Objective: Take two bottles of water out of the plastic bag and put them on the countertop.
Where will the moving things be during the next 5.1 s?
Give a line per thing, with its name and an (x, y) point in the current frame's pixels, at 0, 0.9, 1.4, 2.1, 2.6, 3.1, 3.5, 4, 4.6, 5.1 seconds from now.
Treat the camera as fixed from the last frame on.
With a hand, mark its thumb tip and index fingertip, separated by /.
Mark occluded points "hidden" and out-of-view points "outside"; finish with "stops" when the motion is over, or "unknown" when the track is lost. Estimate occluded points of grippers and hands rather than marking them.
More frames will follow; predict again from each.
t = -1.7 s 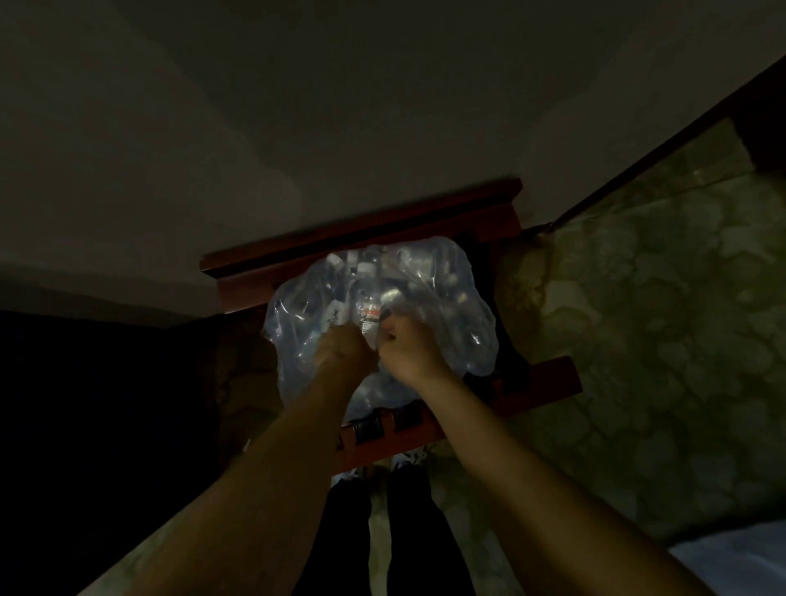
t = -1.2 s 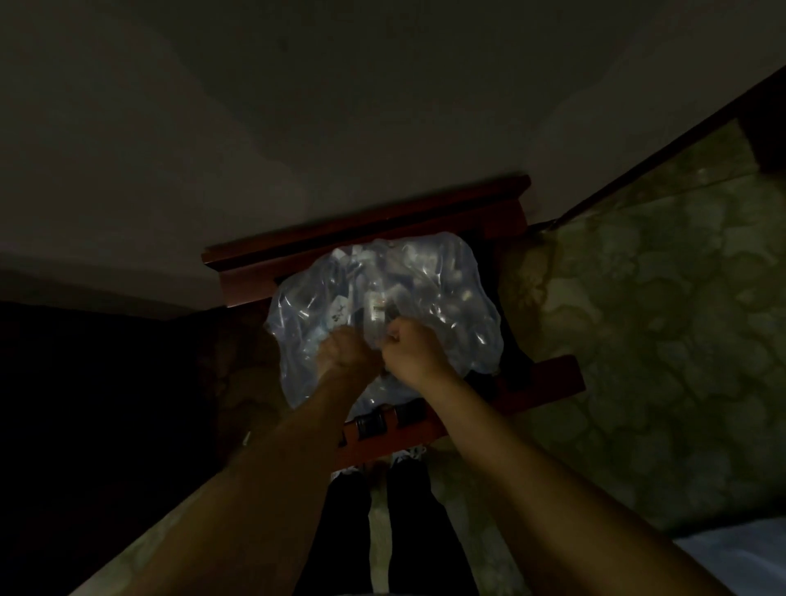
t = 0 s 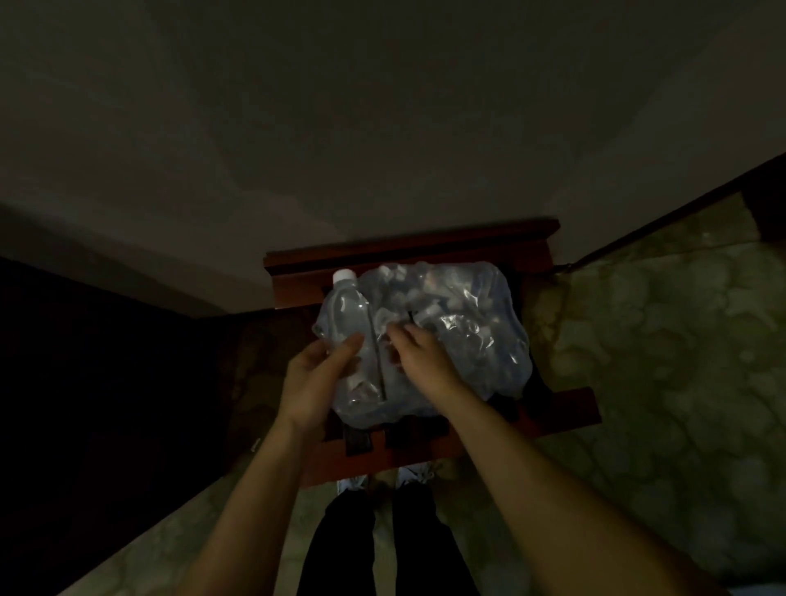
clear water bottle with white cap: (354, 342) (317, 357) (330, 351) hidden hidden hidden hidden hidden hidden hidden
left hand: (363, 338)/(364, 345) (328, 353)/(328, 347) (342, 339)/(338, 345) outside unknown
right hand: (387, 321)/(379, 337) (405, 333)/(418, 330) (394, 312)/(408, 319) (59, 428)/(292, 210) unknown

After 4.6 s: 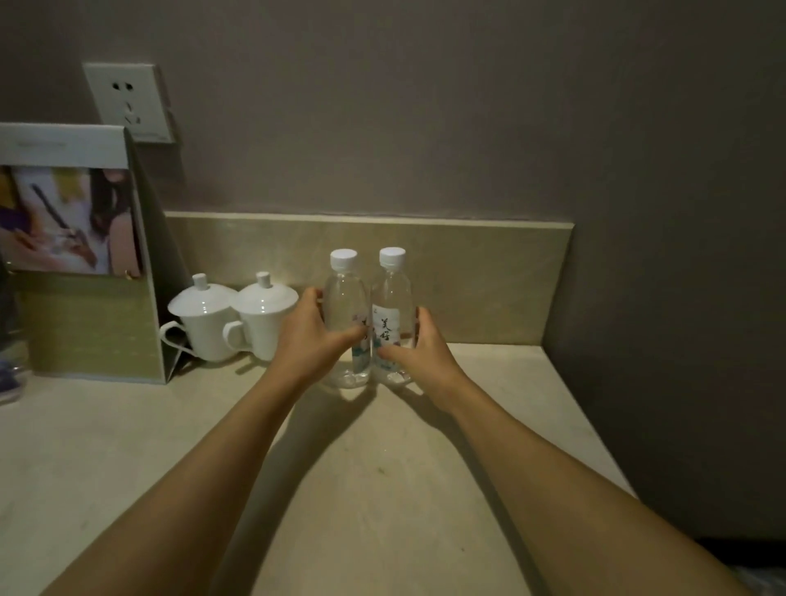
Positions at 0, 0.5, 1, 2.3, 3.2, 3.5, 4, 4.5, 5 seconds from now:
clear water bottle with white cap: (346, 320) (347, 316) (344, 313) (322, 297) (324, 298) (319, 297) (315, 302) (315, 302) hidden
clear water bottle with white cap: (393, 316) (396, 316) (389, 311) (362, 296) (365, 297) (362, 298) (357, 300) (357, 300) hidden
left hand: (368, 330)/(340, 294) (365, 340)/(338, 317) (356, 345)/(323, 351) (323, 332)/(308, 341) (326, 331)/(314, 343) (319, 326)/(314, 350) (411, 338)/(425, 353) outside outside
right hand: (372, 349)/(394, 311) (366, 351)/(417, 324) (367, 347)/(398, 330) (345, 330)/(369, 324) (348, 329)/(371, 322) (351, 330)/(377, 322) (441, 323)/(437, 340) outside outside

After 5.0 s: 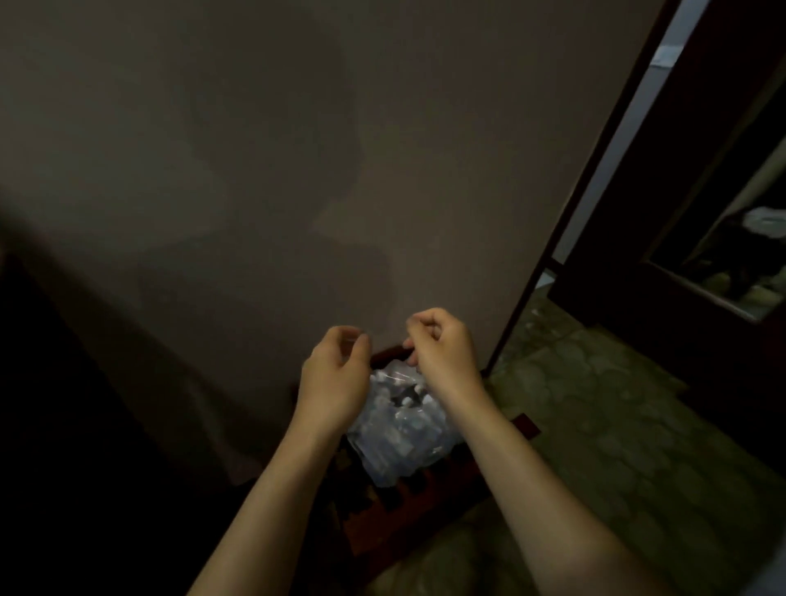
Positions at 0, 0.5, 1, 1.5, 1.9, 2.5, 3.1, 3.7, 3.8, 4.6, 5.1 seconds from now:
clear water bottle with white cap: hidden hidden hidden hidden hidden hidden (420, 391) (384, 382) (377, 385) (367, 395) (386, 358)
clear water bottle with white cap: hidden hidden hidden hidden hidden hidden hidden hidden hidden (386, 419) (410, 366)
left hand: (363, 330)/(367, 328) (407, 344)/(415, 348) (412, 375)/(418, 385) (410, 404)/(414, 415) (415, 412)/(412, 419) (415, 404)/(413, 418) (410, 370)/(418, 387) (380, 378)/(379, 389) (377, 380)/(377, 393) (366, 384)/(366, 403) (388, 343)/(392, 366)
right hand: (410, 319)/(406, 331) (436, 336)/(434, 342) (420, 381)/(418, 385) (422, 410)/(423, 420) (424, 415)/(427, 428) (409, 417)/(415, 429) (411, 374)/(413, 397) (386, 399)/(386, 407) (381, 408)/(382, 408) (376, 405)/(378, 419) (405, 350)/(409, 369)

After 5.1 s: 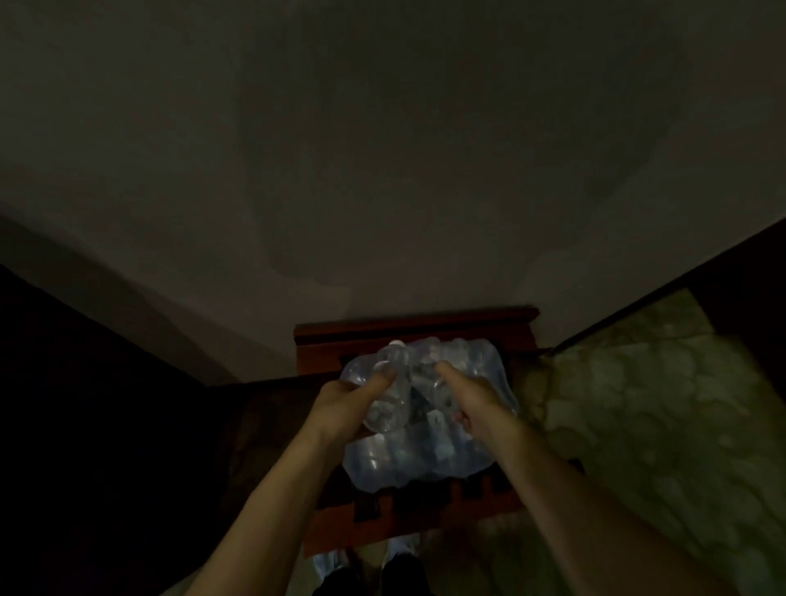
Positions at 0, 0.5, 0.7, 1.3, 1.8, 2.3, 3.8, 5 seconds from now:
clear water bottle with white cap: (388, 390) (382, 363) hidden hidden hidden hidden hidden hidden
clear water bottle with white cap: (434, 382) (456, 324) (525, 341) hidden hidden hidden hidden hidden
left hand: (398, 370)/(395, 400) (400, 336)/(378, 334) (405, 368)/(346, 303) unknown
right hand: (434, 359)/(433, 382) (439, 303)/(436, 315) (435, 311)/(434, 291) unknown

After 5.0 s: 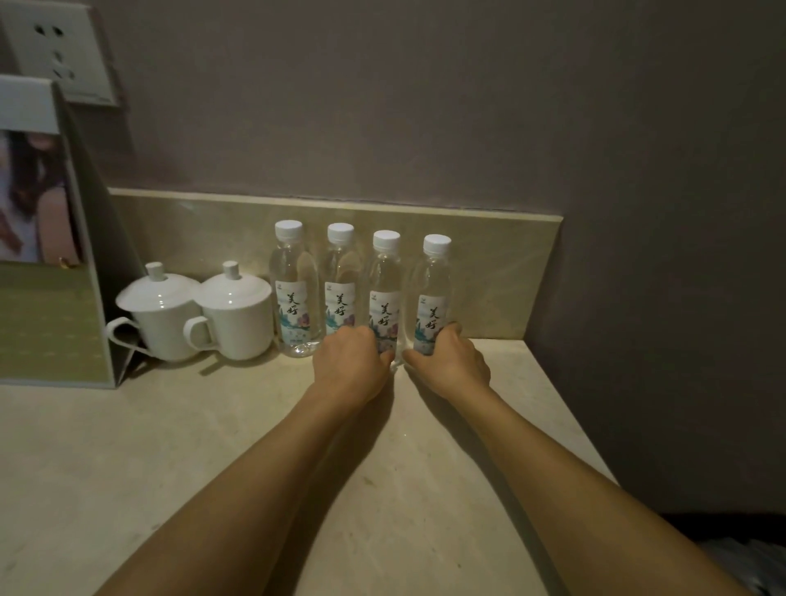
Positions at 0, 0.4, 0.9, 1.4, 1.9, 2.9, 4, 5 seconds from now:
clear water bottle with white cap: (384, 301) (386, 293) (387, 290) (386, 290) (384, 293) (618, 402) hidden hidden
clear water bottle with white cap: (429, 302) (428, 296) (429, 292) (429, 291) (427, 295) (652, 391) hidden hidden
left hand: (390, 346)/(363, 341) (388, 342)/(362, 337) (388, 340)/(364, 338) (387, 338)/(363, 336) (404, 339)/(376, 350) outside outside outside
right hand: (404, 349)/(443, 337) (401, 341)/(441, 330) (403, 338)/(443, 325) (403, 338)/(439, 328) (417, 334)/(447, 325) outside outside outside

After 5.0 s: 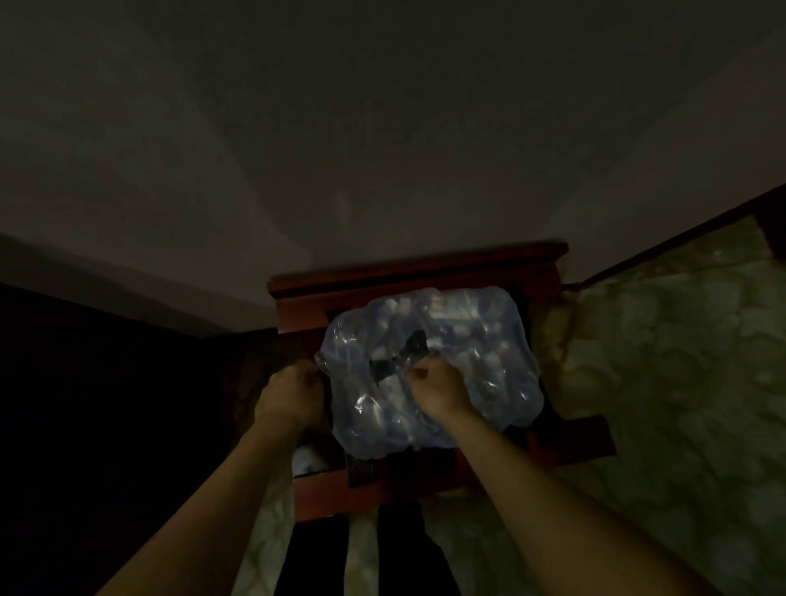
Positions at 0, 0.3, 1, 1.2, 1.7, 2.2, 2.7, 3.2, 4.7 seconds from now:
clear water bottle with white cap: hidden hidden hidden hidden (319, 370) (293, 320) (286, 183) (268, 179) hidden
clear water bottle with white cap: hidden hidden hidden hidden (422, 371) (407, 332) (347, 255) (273, 225) hidden
left hand: (318, 379)/(321, 381) (329, 368)/(319, 378) (346, 385)/(323, 371) (347, 392)/(320, 375) (343, 373)/(310, 376) (320, 329)/(282, 308) (265, 192)/(245, 196) (251, 343)/(269, 266) unknown
right hand: (413, 372)/(412, 386) (395, 385)/(398, 392) (408, 425)/(418, 433) (408, 428)/(434, 413) (399, 373)/(437, 359) (385, 347)/(422, 314) (369, 222)/(379, 250) (310, 265)/(312, 257) unknown

